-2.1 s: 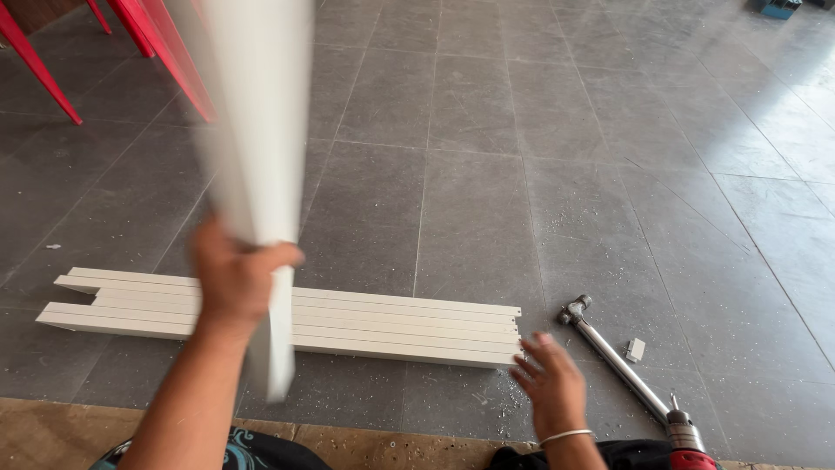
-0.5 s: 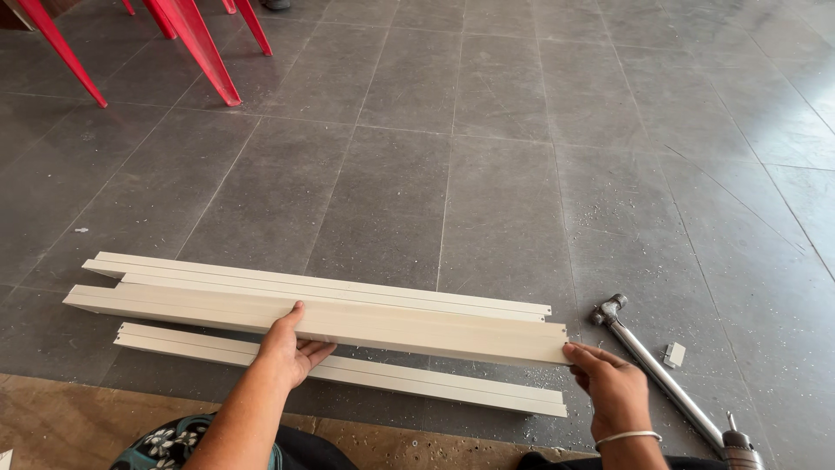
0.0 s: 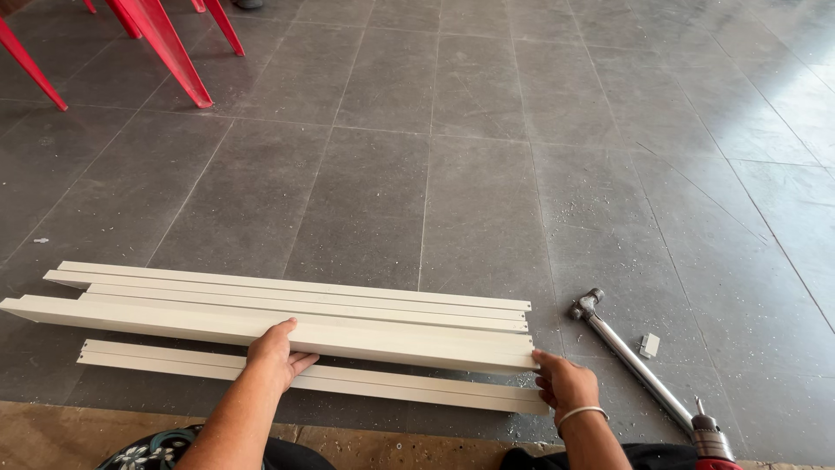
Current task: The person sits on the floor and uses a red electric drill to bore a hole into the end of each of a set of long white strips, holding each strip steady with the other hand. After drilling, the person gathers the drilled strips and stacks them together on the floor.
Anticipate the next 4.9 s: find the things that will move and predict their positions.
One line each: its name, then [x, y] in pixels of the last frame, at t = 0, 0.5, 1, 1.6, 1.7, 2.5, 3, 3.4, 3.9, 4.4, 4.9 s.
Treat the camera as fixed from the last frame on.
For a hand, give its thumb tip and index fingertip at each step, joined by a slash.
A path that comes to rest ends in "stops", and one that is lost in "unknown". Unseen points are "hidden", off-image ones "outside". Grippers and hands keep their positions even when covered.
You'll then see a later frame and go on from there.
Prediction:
pair of long white strips: [271, 332] [273, 328] [251, 318] [218, 198] [217, 179] [432, 208] [343, 324] [308, 346] stops
pair of long white strips: [303, 309] [303, 309] [303, 309] [303, 309] [303, 309] [303, 309] [303, 309] [303, 309] [303, 309] [289, 301] [156, 245]
left hand: [292, 320]/[288, 331] [292, 320]/[291, 329] [248, 303]/[259, 310] [212, 201]/[239, 182] [215, 188]/[244, 171] [431, 243]/[421, 192] [312, 340]/[337, 312] [301, 355]/[318, 338] [298, 321]/[290, 313] [280, 290]/[290, 305] [135, 221]/[96, 209]
right hand: [537, 353]/[538, 363] [522, 338]/[524, 353] [557, 325]/[554, 334] [433, 387]/[429, 335] [413, 398]/[437, 324] [664, 294]/[633, 278] [599, 339]/[595, 341] [557, 364]/[569, 372] [517, 331]/[529, 333] [519, 320]/[529, 326] [548, 315]/[561, 291]

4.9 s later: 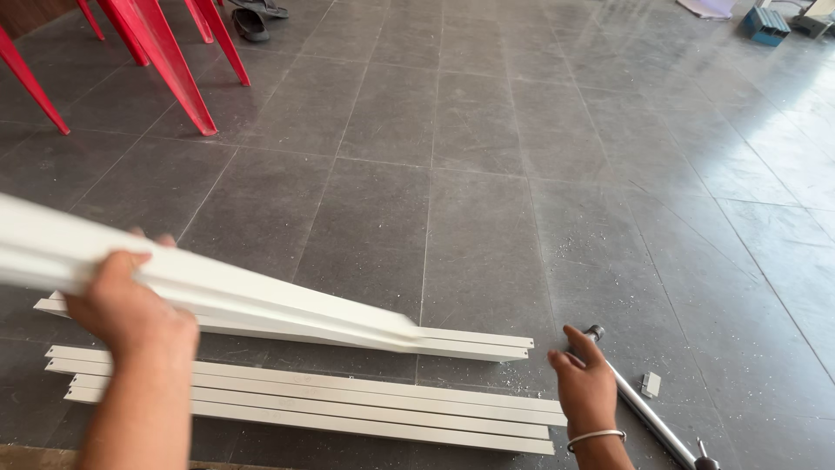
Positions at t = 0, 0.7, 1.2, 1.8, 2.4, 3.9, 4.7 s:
pair of long white strips: [307, 413] [307, 413] [307, 413] [307, 413] [307, 413] [307, 413] [256, 402]
pair of long white strips: [303, 386] [303, 386] [303, 386] [303, 386] [303, 386] [303, 386] [276, 378]
pair of long white strips: [163, 281] [356, 353] [319, 358] [311, 368] [311, 368] [311, 368] [282, 359]
pair of long white strips: [280, 329] [280, 329] [280, 329] [297, 324] [174, 197] [318, 341] [288, 338]
left hand: [142, 254]/[101, 241] [335, 364]/[362, 331] [309, 376]/[329, 344] [296, 322]/[267, 314] [170, 183]/[151, 140] [375, 366]/[361, 342] [341, 442]/[368, 344]
right hand: [550, 352]/[562, 328] [600, 356]/[593, 348] [542, 359]/[555, 367] [469, 352]/[467, 324] [444, 347]/[458, 316] [561, 358]/[553, 365] [561, 359]/[543, 352]

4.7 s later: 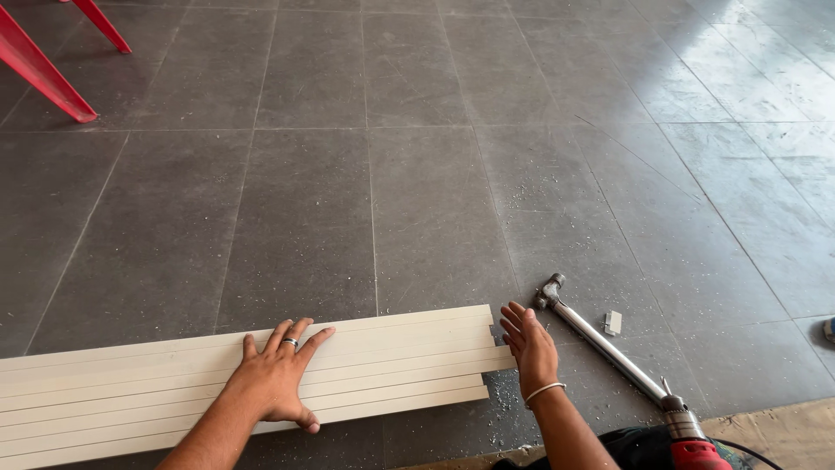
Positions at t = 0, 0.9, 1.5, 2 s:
pair of long white strips: [202, 428] [241, 423] [252, 425] [252, 425]
pair of long white strips: [222, 396] [240, 395] [253, 397] [253, 397]
pair of long white strips: [228, 371] [239, 367] [253, 369] [253, 369]
pair of long white strips: [232, 346] [237, 343] [254, 343] [254, 343]
left hand: [312, 441]/[327, 332] [420, 366]/[388, 314] [417, 351]/[382, 317] [413, 351]/[382, 317]
right hand: [526, 312]/[508, 306] [491, 322]/[479, 314] [563, 380]/[561, 359] outside/[676, 449]

